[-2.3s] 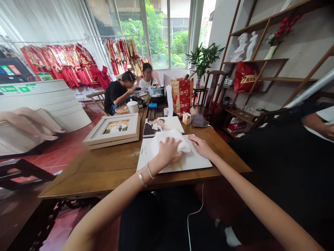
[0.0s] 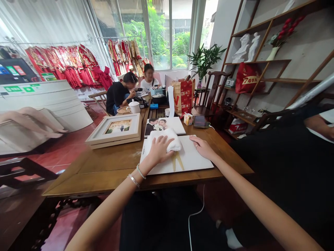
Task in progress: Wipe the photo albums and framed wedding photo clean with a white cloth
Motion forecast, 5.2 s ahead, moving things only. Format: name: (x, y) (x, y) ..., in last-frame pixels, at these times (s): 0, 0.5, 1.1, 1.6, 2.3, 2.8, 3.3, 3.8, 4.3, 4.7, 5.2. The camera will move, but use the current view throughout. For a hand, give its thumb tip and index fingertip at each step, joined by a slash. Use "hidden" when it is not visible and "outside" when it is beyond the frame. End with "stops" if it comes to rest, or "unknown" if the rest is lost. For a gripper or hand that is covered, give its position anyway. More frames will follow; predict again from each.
white cloth: (165, 142) (160, 163) (157, 143) (154, 159) (154, 145) (152, 152) (148, 164) (149, 141) (146, 166) (150, 147) (155, 153)
left hand: (172, 151)/(173, 139) (168, 185)/(174, 161) (165, 153)/(167, 141) (159, 178)/(167, 158) (163, 157)/(166, 144) (160, 164)/(164, 149) (153, 183)/(163, 162) (157, 150)/(160, 139) (150, 184)/(161, 163) (158, 157)/(162, 145) (164, 167)/(168, 151)

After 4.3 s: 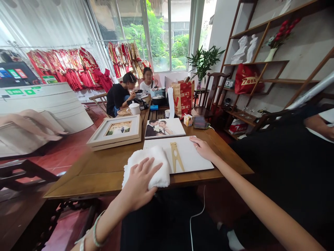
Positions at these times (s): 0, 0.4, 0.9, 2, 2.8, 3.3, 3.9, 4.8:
white cloth: (147, 167) (150, 149) (156, 154) (168, 148) (174, 144) (184, 163) (181, 145) (185, 157)
left hand: (150, 185)/(161, 164) (159, 159)/(162, 147) (165, 168)/(168, 152) (175, 160)/(179, 147) (186, 153)/(185, 143) (197, 184)/(198, 164) (194, 155)/(191, 145) (204, 171)/(195, 153)

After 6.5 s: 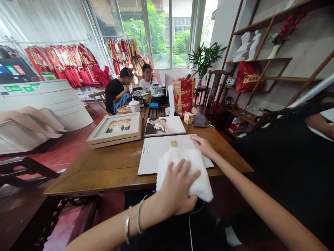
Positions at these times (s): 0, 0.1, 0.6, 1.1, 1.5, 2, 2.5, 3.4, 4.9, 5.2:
white cloth: (184, 172) (180, 161) (172, 141) (171, 169) (169, 145) (163, 149) (160, 155) (150, 166) (149, 147) (142, 155)
left hand: (197, 197)/(201, 174) (192, 180)/(195, 162) (180, 149)/(183, 139) (181, 192)/(187, 167) (177, 156)/(180, 144) (171, 160)/(175, 146) (167, 171)/(173, 154) (152, 185)/(166, 164) (160, 155)/(162, 143) (148, 167)/(154, 152)

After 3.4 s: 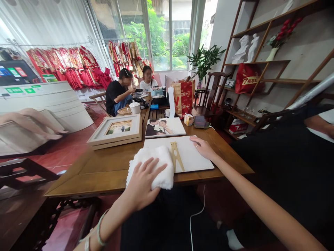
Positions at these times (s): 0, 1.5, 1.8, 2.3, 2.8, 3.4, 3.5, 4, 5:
white cloth: (151, 167) (150, 148) (142, 156) (107, 168) stops
dark wedding photo panel with white back and gold stand: (176, 154) (176, 154) (176, 154) (176, 154) (176, 154) (176, 152) (175, 152) (168, 142) (183, 137)
left hand: (153, 187)/(167, 166) (160, 156)/(162, 145) (149, 169)/(155, 153) (114, 176)/(124, 161) (142, 166)/(135, 156) (152, 163)/(150, 154) (151, 160)/(149, 153) (150, 141)/(153, 132) (160, 145)/(157, 140)
right hand: (195, 143)/(188, 140) (195, 143)/(188, 140) (195, 143)/(188, 139) (194, 143)/(188, 140) (195, 143)/(188, 139) (193, 142)/(187, 139) (190, 139)/(184, 139) (186, 165)/(175, 147) (188, 148)/(192, 145)

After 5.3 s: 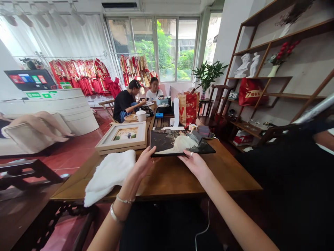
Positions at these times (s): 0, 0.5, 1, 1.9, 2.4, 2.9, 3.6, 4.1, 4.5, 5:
dark wedding photo panel with white back and gold stand: (181, 142) (174, 139) (172, 137) (171, 134) (171, 133) (170, 134) (168, 131) (168, 131) stops
left hand: (159, 146)/(160, 144) (158, 170)/(159, 166) (159, 171)/(161, 168) (161, 174)/(163, 171) (163, 173)/(166, 170) (187, 126)/(186, 124) (195, 127)/(191, 124) (198, 128)/(192, 125) (197, 130)/(192, 123) (172, 131)/(168, 128)
right hand: (183, 151)/(186, 148) (173, 146)/(176, 143) (173, 144)/(175, 141) (168, 140)/(171, 137) (168, 139)/(171, 137) (173, 139)/(173, 137) (170, 140)/(173, 139) (170, 138)/(171, 137) (170, 139)/(173, 137) (173, 138)/(169, 139)

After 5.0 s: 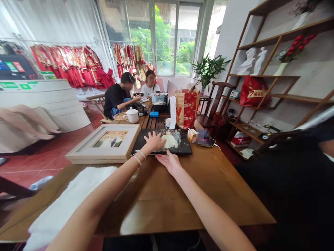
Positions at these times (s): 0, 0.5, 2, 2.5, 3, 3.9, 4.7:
wedding photo in light wooden frame: (110, 139) (110, 139) (109, 138) (103, 127) (154, 170) (173, 192) (172, 187)
left hand: (165, 141)/(161, 135) (117, 135)/(119, 136) (77, 144)/(72, 148) (61, 144)/(61, 145) (78, 210)/(89, 199) outside (137, 238)/(127, 249)
right hand: (167, 150)/(161, 151) (167, 152)/(160, 154) (161, 152)/(154, 159) (179, 201)/(167, 204) (189, 181)/(187, 160) (197, 177)/(196, 166) (194, 165)/(195, 165)

